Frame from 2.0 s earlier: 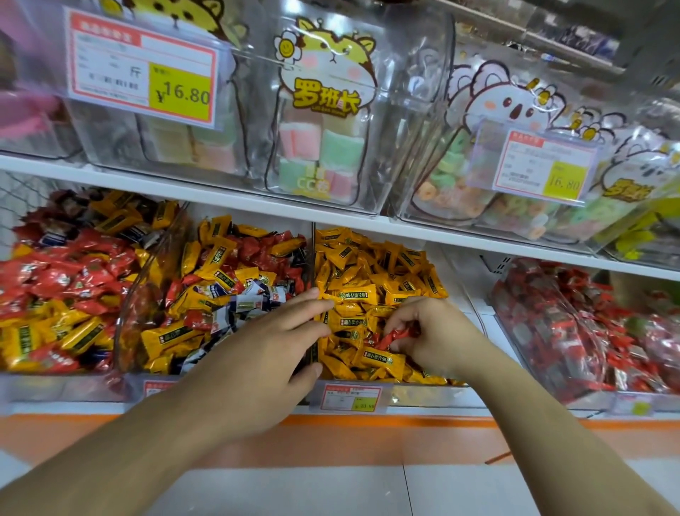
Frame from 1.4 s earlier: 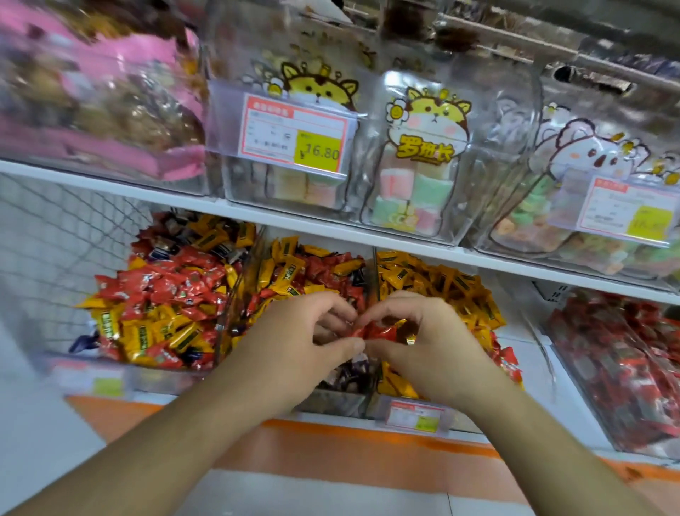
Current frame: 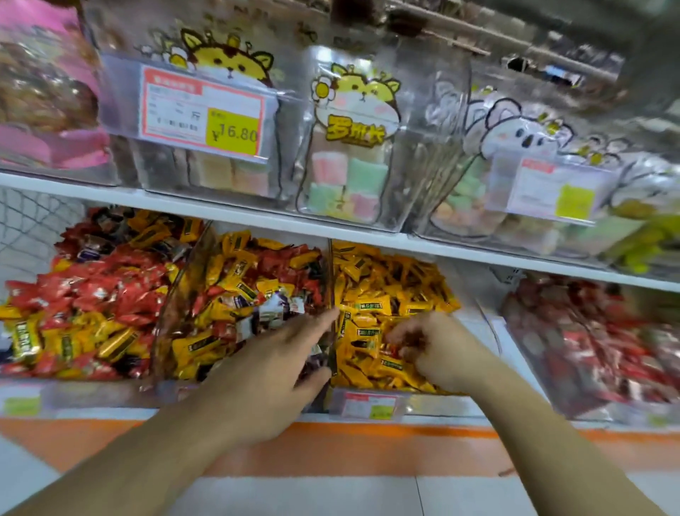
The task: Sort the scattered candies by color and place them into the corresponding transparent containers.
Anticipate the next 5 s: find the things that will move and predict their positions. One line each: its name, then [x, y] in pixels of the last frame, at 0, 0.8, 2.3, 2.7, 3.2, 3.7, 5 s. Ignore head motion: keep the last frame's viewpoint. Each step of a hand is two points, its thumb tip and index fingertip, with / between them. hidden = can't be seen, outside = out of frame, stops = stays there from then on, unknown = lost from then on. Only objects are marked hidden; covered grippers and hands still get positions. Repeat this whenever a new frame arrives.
red wrapped candy: [395, 348] [300, 312] hidden hidden hidden hidden hidden
red wrapped candy: hidden hidden [430, 333] [425, 335] [442, 314] [325, 308] hidden
left hand: [337, 362]/[342, 289] [315, 327]/[315, 305] [352, 367]/[364, 307] [348, 366]/[363, 310] [348, 369]/[365, 314] [316, 319]/[316, 266] [318, 328]/[328, 274]
right hand: [408, 352]/[388, 347] [324, 315]/[313, 310] [421, 349]/[415, 318] [427, 342]/[422, 338] [443, 315]/[437, 305] [330, 311]/[328, 289] [426, 314]/[407, 299]

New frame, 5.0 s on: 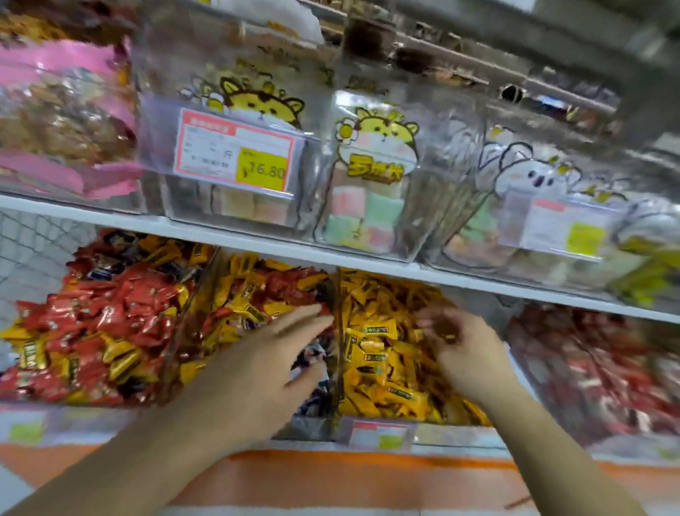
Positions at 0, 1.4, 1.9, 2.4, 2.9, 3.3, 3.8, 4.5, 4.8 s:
red wrapped candy: hidden hidden [319, 331] [132, 290] hidden hidden hidden hidden hidden
red wrapped candy: hidden hidden hidden hidden [468, 369] [472, 370] [474, 381] [401, 345] [213, 297]
left hand: [330, 355]/[339, 300] [353, 370]/[362, 313] [329, 352]/[328, 321] [148, 298]/[135, 254] [360, 368]/[372, 326] [484, 386]/[484, 350] [474, 383]/[480, 375] [409, 352]/[414, 335] [221, 296]/[220, 286]
right hand: [434, 340]/[416, 325] [416, 334]/[409, 339] [337, 330]/[336, 334] [313, 325]/[297, 318] [497, 347]/[476, 331] [519, 355]/[497, 347] [517, 355]/[503, 348] [443, 339]/[426, 331] [347, 344]/[329, 333]

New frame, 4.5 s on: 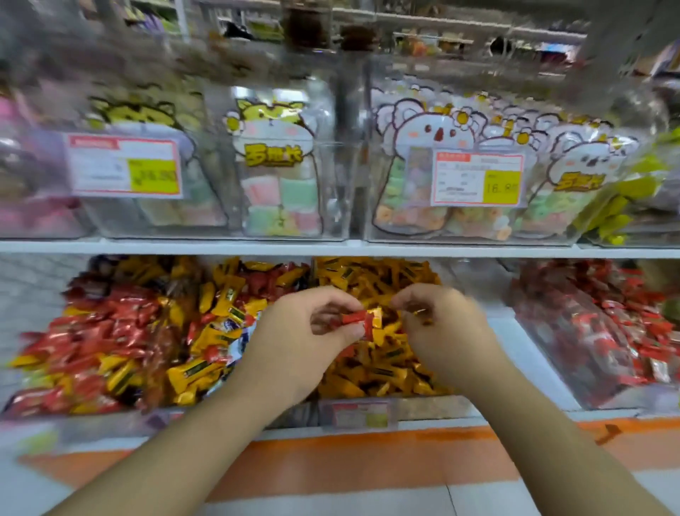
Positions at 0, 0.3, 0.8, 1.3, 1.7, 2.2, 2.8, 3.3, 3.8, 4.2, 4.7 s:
red wrapped candy: [356, 323] [172, 304] hidden hidden hidden hidden hidden hidden hidden hidden hidden
red wrapped candy: hidden hidden hidden [430, 331] [430, 331] [434, 333] [432, 328] [286, 325] hidden hidden hidden
left hand: [365, 329]/[366, 312] [179, 302]/[178, 293] [195, 303]/[201, 285] [347, 353]/[343, 298] [340, 352]/[338, 297] [336, 355]/[341, 308] [336, 358]/[340, 315] [294, 320]/[295, 318] [148, 307]/[147, 280] [331, 358]/[336, 305] [333, 366]/[340, 319]
right hand: [409, 312]/[390, 307] [310, 330]/[292, 322] [378, 300]/[358, 289] [456, 326]/[433, 314] [441, 345]/[417, 323] [445, 343]/[428, 330] [447, 335]/[430, 329] [305, 339]/[295, 309] [335, 317]/[321, 287] [443, 336]/[417, 326] [428, 331]/[415, 334]

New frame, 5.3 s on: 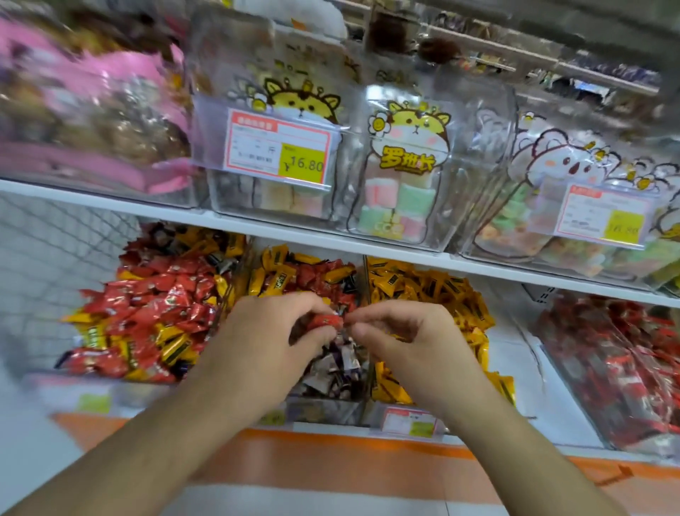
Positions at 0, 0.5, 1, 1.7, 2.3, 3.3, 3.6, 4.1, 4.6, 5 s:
red wrapped candy: hidden hidden hidden [490, 335] [401, 326] hidden hidden hidden hidden hidden
red wrapped candy: hidden hidden hidden hidden hidden hidden [446, 338] [458, 331] [305, 315] hidden
left hand: [339, 325]/[339, 319] [292, 304]/[297, 267] [463, 337]/[466, 312] [482, 334]/[495, 334] [397, 334]/[412, 322] [406, 366]/[411, 316] [399, 368]/[411, 325] [397, 365]/[407, 343] [315, 324]/[319, 309] [265, 292]/[262, 258]
right hand: [354, 327]/[349, 324] [429, 314]/[418, 304] [526, 338]/[515, 320] [534, 339]/[521, 322] [498, 328]/[481, 312] [462, 351]/[449, 343] [458, 339]/[451, 333] [478, 326]/[470, 325] [365, 339]/[360, 328] [416, 316]/[410, 287]

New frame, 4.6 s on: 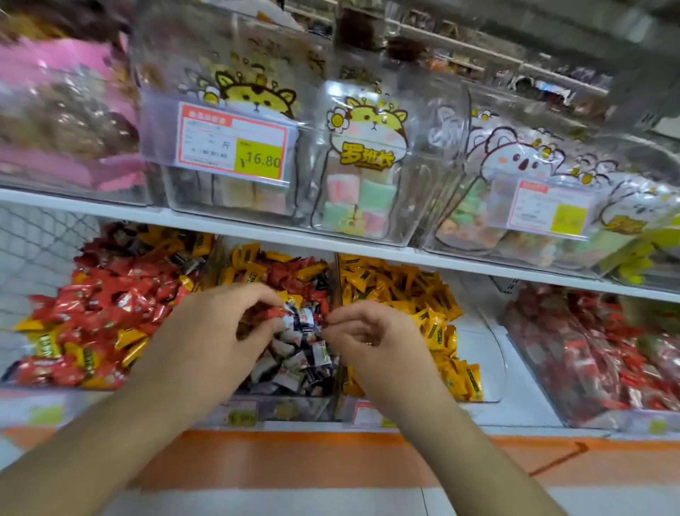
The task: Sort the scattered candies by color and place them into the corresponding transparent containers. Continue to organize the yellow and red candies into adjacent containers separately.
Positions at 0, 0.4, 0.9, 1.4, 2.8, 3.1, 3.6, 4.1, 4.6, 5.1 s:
left hand: [282, 322]/[286, 307] [231, 291]/[228, 257] [362, 363]/[379, 317] [365, 371]/[381, 326] [371, 382]/[382, 339] [371, 384]/[386, 337] [293, 371]/[303, 318] [216, 328]/[225, 283] [224, 313]/[233, 281] [244, 317]/[252, 284]
right hand: [333, 335]/[328, 324] [385, 310]/[380, 282] [402, 334]/[395, 321] [417, 379]/[407, 313] [358, 346]/[365, 299] [369, 342]/[364, 296] [387, 323]/[395, 291] [280, 297]/[266, 272] [294, 277]/[286, 277] [397, 302]/[390, 290]

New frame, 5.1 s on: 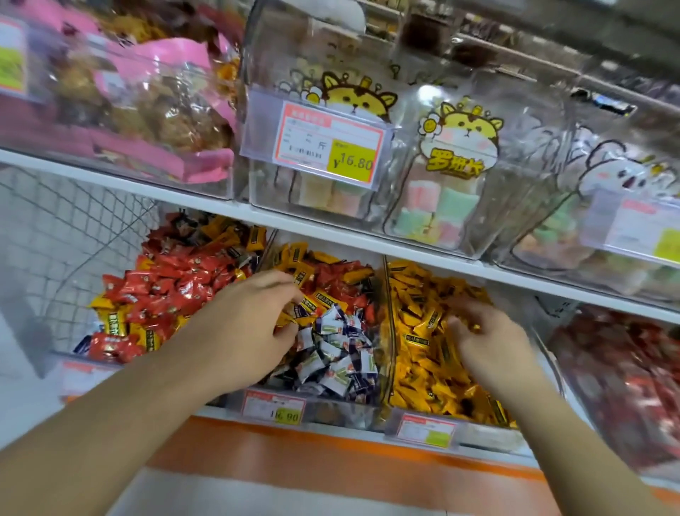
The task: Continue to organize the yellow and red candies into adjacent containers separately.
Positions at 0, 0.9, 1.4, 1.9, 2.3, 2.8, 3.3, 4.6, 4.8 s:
handful of yellow wrapped candies: [294, 261] [296, 264] [322, 263] [458, 310] hidden hidden hidden hidden hidden
yellow wrapped candy: [358, 275] [358, 275] [358, 275] [358, 275] [358, 275] [366, 274] [376, 307] hidden hidden
left hand: [301, 316]/[309, 284] [277, 300]/[267, 248] [285, 300]/[276, 255] [308, 312]/[312, 276] [350, 296]/[352, 267] [365, 279]/[369, 272] [380, 306]/[374, 299] [283, 296]/[275, 250] [286, 298]/[277, 256]
right hand: [451, 316]/[443, 302] [284, 288]/[288, 245] [305, 277]/[321, 254] [432, 313]/[450, 290] [386, 316]/[391, 286] [390, 315]/[396, 286] [376, 320]/[381, 305] [321, 265]/[316, 261] [328, 269]/[326, 262]

